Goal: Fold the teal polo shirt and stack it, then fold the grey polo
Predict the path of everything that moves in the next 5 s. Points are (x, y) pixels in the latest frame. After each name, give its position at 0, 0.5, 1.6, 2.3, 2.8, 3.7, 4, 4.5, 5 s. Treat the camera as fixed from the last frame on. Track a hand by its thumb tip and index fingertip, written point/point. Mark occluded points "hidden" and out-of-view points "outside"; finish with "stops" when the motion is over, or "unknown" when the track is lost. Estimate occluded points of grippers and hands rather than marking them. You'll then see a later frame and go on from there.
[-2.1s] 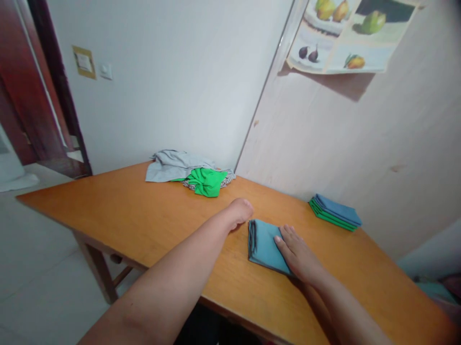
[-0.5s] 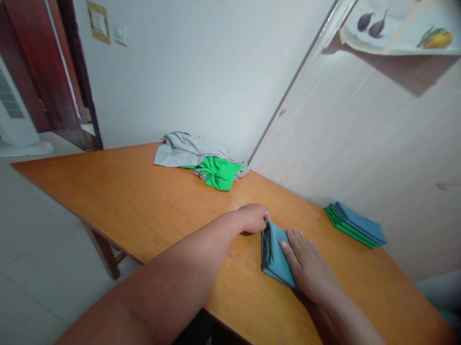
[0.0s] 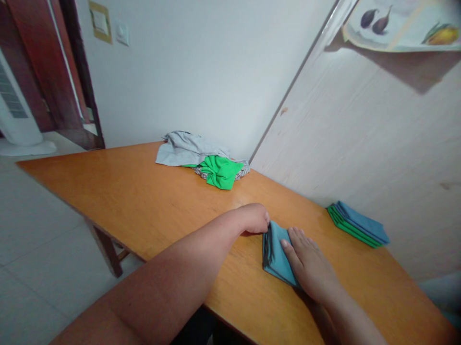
teal polo shirt: (283, 253) (283, 253) (283, 255) (283, 255) (284, 255) (295, 249) (296, 248) (294, 258) (294, 259)
left hand: (261, 231)/(261, 237) (264, 229)/(262, 232) (268, 231)/(264, 234) (266, 228)/(260, 229) (267, 231)/(261, 228) (268, 233)/(260, 229) (266, 230)/(259, 229) (285, 216)/(282, 218) (294, 249)/(283, 228)
right hand: (282, 245)/(289, 231) (282, 245)/(289, 232) (281, 245)/(289, 231) (280, 245)/(288, 231) (282, 247)/(286, 228) (282, 275)/(279, 275) (280, 275)/(280, 276) (304, 240)/(299, 230) (296, 244)/(294, 232)

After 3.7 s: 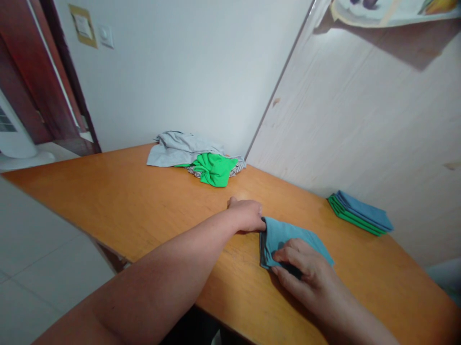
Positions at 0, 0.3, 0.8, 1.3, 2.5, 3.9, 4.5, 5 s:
teal polo shirt: (292, 242) (293, 242) (291, 252) (292, 253) (304, 254) (310, 279) outside outside
left hand: (264, 228)/(256, 224) (263, 225)/(256, 225) (281, 209)/(278, 211) (290, 243)/(281, 222) (308, 258)/(293, 229) (319, 289)/(302, 249) outside/(328, 299) outside/(345, 324)
right hand: (278, 270)/(276, 270) (276, 270)/(276, 271) (301, 233)/(297, 223) (293, 237)/(293, 225) (341, 223)/(316, 223) (323, 256)/(312, 241) outside outside

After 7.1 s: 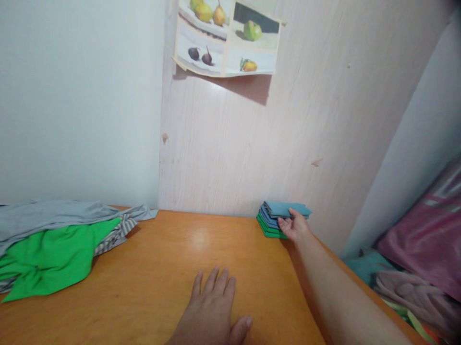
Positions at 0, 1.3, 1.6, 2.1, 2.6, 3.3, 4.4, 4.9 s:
right hand: (288, 211)/(287, 212) (299, 211)/(298, 213) (301, 212)/(300, 216) (302, 216)/(300, 218) (311, 214)/(309, 218) unknown

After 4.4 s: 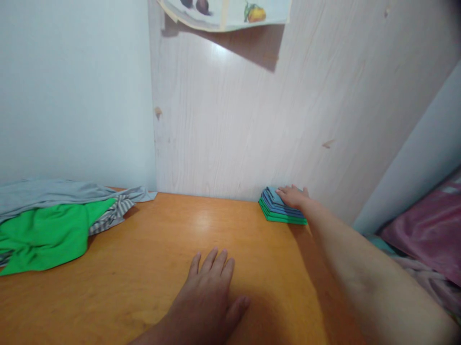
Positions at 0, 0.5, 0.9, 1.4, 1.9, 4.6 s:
left hand: (245, 301)/(235, 264) (244, 300)/(235, 264) (244, 297)/(233, 263) (244, 296)/(233, 263) (244, 297)/(233, 263) (237, 284)/(234, 267)

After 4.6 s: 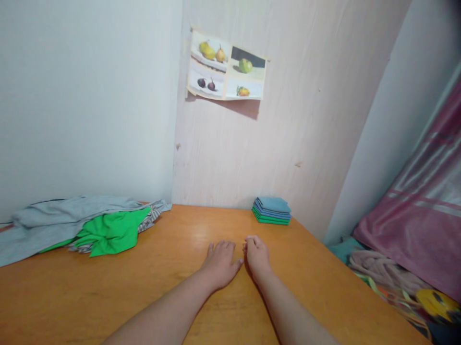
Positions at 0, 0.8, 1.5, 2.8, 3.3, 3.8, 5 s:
grey polo shirt: (61, 218) (61, 218) (61, 218) (65, 221) (83, 219) (103, 218) (131, 235)
left hand: (241, 260)/(238, 252) (188, 241)/(190, 241) (137, 222)/(141, 218) (90, 219)/(89, 217) unknown

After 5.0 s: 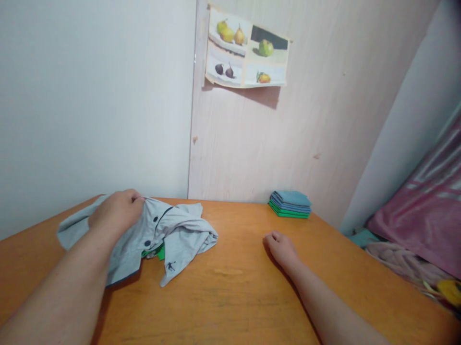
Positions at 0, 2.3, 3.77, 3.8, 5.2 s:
grey polo shirt: (148, 230) (226, 246) (222, 254) (222, 254) (225, 248)
left hand: (148, 195)/(140, 204) (179, 220)/(174, 215) (237, 257)/(227, 268) (237, 256)/(226, 266) (240, 250)/(236, 257)
right hand: (268, 237)/(270, 245) (274, 229)/(271, 231) (265, 227)/(267, 230) (266, 227)/(267, 228) (242, 255)/(243, 257)

